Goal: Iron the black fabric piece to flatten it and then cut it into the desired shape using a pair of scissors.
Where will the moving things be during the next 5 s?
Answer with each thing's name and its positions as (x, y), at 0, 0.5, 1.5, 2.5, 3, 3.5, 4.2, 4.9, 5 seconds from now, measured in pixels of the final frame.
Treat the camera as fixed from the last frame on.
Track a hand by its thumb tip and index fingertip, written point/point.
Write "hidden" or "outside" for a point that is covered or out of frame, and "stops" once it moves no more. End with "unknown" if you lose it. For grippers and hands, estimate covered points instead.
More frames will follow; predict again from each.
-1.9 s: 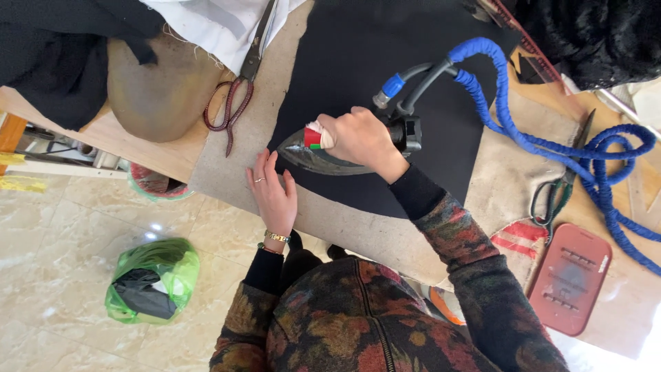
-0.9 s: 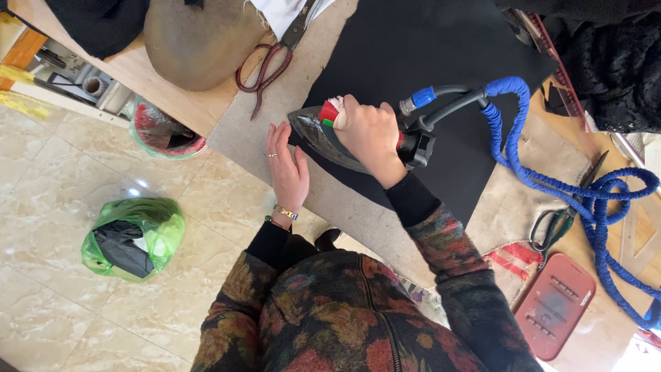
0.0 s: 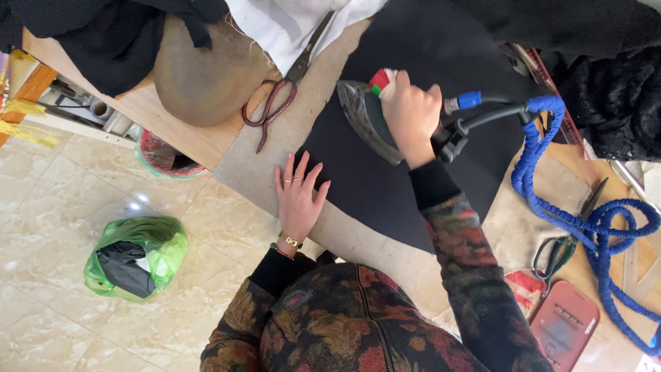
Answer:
steam iron with red handle and blue hose: (384, 120) (380, 110) (430, 216) (396, 130) (386, 121) (393, 164) (418, 203) (400, 117) (400, 119)
black fabric piece: (439, 83) (446, 74) (433, 116) (447, 93) (451, 87) (430, 108) (431, 112) (448, 82) (449, 79)
right hand: (391, 92)/(398, 90) (386, 82)/(393, 76) (420, 209)/(422, 204) (394, 106)/(398, 96) (392, 93)/(395, 91) (388, 151)/(388, 136) (415, 192)/(415, 189) (389, 99)/(404, 89) (390, 117)/(408, 93)

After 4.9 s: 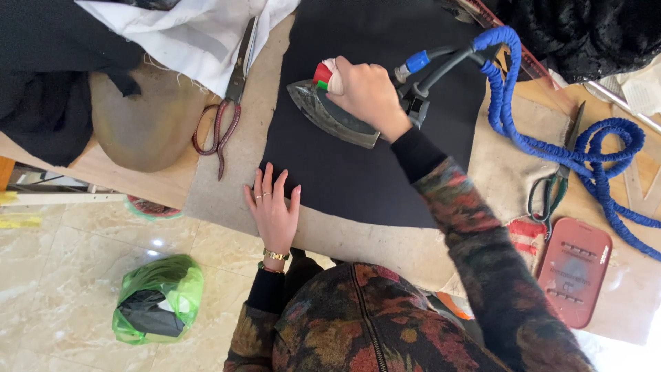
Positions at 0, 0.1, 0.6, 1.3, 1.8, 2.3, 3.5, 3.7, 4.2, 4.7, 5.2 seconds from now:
steam iron with red handle and blue hose: (343, 107) (343, 109) (349, 108) (344, 111) (376, 175) (529, 282) (589, 296) stops
black fabric piece: (384, 57) (384, 54) (383, 61) (386, 53) (385, 94) (386, 104) (380, 110) (385, 112) (365, 223) (375, 172) (372, 173)
left hand: (298, 187)/(287, 174) (297, 187)/(287, 174) (299, 188)/(286, 174) (298, 187)/(285, 175) (292, 187)/(283, 175) (298, 186)/(287, 172) (275, 168)/(255, 150) (265, 170)/(253, 152) (220, 261)/(229, 253) (298, 129)/(300, 122) (291, 116)/(292, 116)
right hand: (332, 91)/(344, 77) (338, 108)/(348, 80) (395, 145)/(394, 91) (352, 113)/(362, 80) (378, 167)/(370, 148) (564, 284)/(547, 285) (450, 199)/(466, 188) (461, 206)/(483, 186) (496, 315)/(486, 309) (485, 178)/(475, 185) (472, 173)/(474, 173)

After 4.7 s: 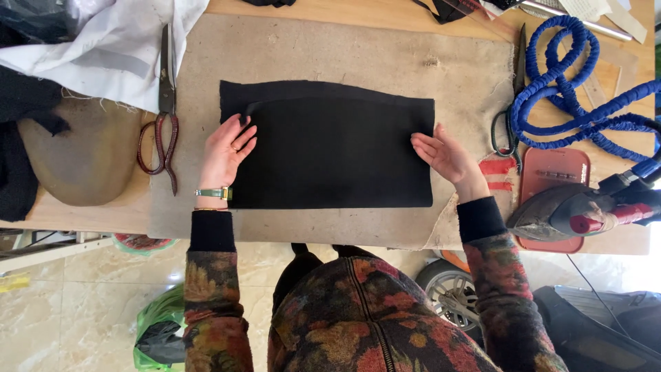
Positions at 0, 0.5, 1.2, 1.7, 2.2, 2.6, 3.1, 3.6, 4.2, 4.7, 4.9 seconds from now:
black fabric piece: (328, 147) (329, 149) (328, 142) (198, 199) (339, 101) (325, 100) (320, 111) (301, 98) (324, 112) (315, 112) (315, 115)
green-handled scissors: (515, 107) (515, 107) (515, 107) (515, 107) (515, 107) (515, 107) (512, 119) (499, 136) stops
left hand: (238, 123)/(240, 116) (231, 113)/(232, 112) (206, 122)/(214, 130) unknown
right hand: (439, 124)/(432, 134) (430, 123)/(432, 123) (434, 152)/(438, 152) (436, 265)/(438, 265) (449, 188)/(451, 183) (501, 162)/(507, 153) (503, 152)/(517, 142) (477, 173)/(492, 168) (441, 153)/(448, 148) (404, 165)/(422, 163) (419, 164)/(438, 164)

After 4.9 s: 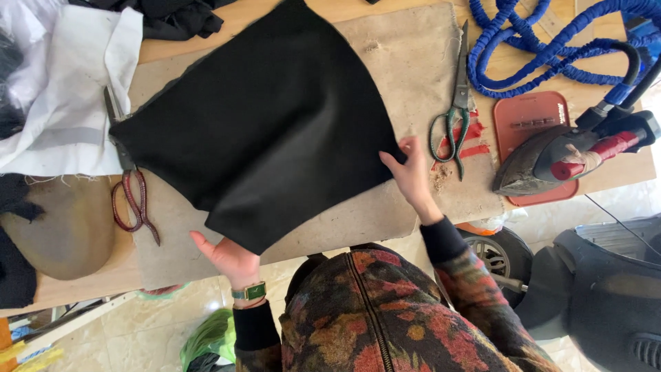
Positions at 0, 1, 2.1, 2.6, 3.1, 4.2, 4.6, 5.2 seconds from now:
black fabric piece: (266, 134) (259, 185) (254, 180) (247, 179) stops
green-handled scissors: (459, 103) (459, 103) (426, 206) (408, 213) (401, 193) (401, 187) (392, 167) (388, 157)
left hand: (194, 233)/(225, 203) (300, 216)/(273, 191) (415, 265)/(396, 256) (400, 269)/(376, 267) (404, 270)/(381, 269) (403, 274)/(379, 271) (402, 277)/(380, 272) (400, 279)/(379, 275)
right hand: (385, 153)/(403, 147) (446, 168)/(462, 152) (444, 218)/(421, 218) (432, 217)/(407, 243) (416, 200)/(400, 214) (412, 194)/(395, 195) (402, 174)/(390, 173) (396, 165)/(385, 164)

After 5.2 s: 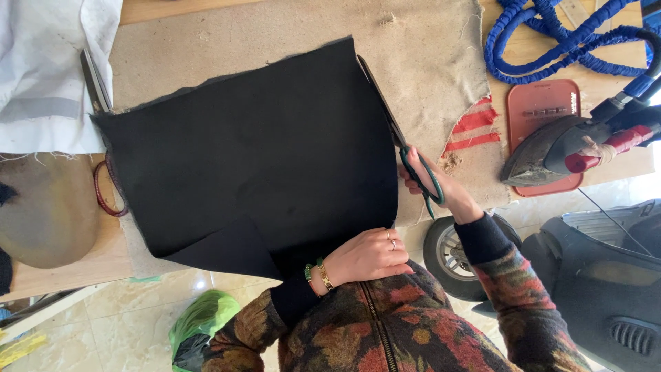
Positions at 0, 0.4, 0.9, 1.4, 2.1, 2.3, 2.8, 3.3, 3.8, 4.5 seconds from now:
black fabric piece: (253, 160) (253, 159) (249, 159) (245, 159) (253, 161) (259, 158) (264, 167) (263, 175) (262, 182) (309, 74)
green-handled scissors: (401, 142) (397, 138) (386, 140) (376, 140) (420, 132) (447, 132) (440, 97) (434, 98) stops
left hand: (412, 269)/(390, 264) (409, 272)/(389, 265) (400, 274)/(377, 268) (394, 277)/(372, 271) (397, 290)/(412, 252) (395, 282)/(404, 253) (336, 231)/(335, 216) (196, 243)/(148, 256) (177, 248)/(173, 238) outside
right hand: (409, 150)/(394, 149) (405, 142)/(394, 161) (393, 135)/(385, 175) (381, 139)/(373, 173) (427, 127)/(412, 146) (440, 140)/(440, 134) (430, 127)/(456, 95) (380, 125)/(397, 104) (402, 189)/(410, 197) (453, 211)/(464, 207)

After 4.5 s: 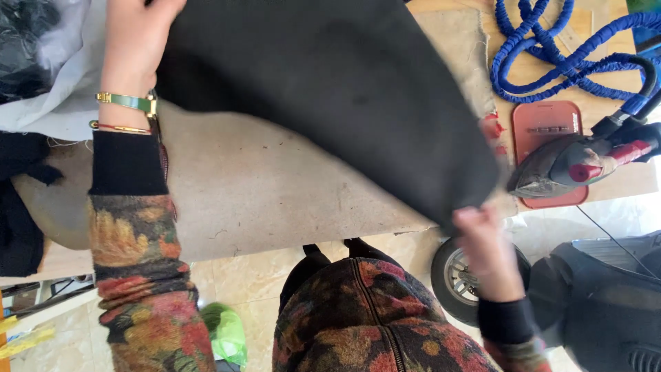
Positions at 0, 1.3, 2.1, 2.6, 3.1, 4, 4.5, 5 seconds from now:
black fabric piece: (330, 77) (239, 154) (228, 147) (232, 137) (235, 136) (231, 141) stops
green-handled scissors: (441, 107) (441, 107) (445, 112) (454, 208) (453, 225) (438, 209) (431, 207) (427, 204)
left hand: outside/(155, 1) (95, 127)/(75, 114) (393, 215)/(395, 185) (372, 200)/(381, 184) (385, 179)/(383, 181) stops
right hand: (458, 214)/(469, 211) (316, 265)/(312, 271) (448, 158)/(460, 130) (456, 228)/(464, 243) (470, 239)/(445, 235) (439, 220)/(426, 210) (441, 216)/(421, 213) (434, 213)/(418, 208)

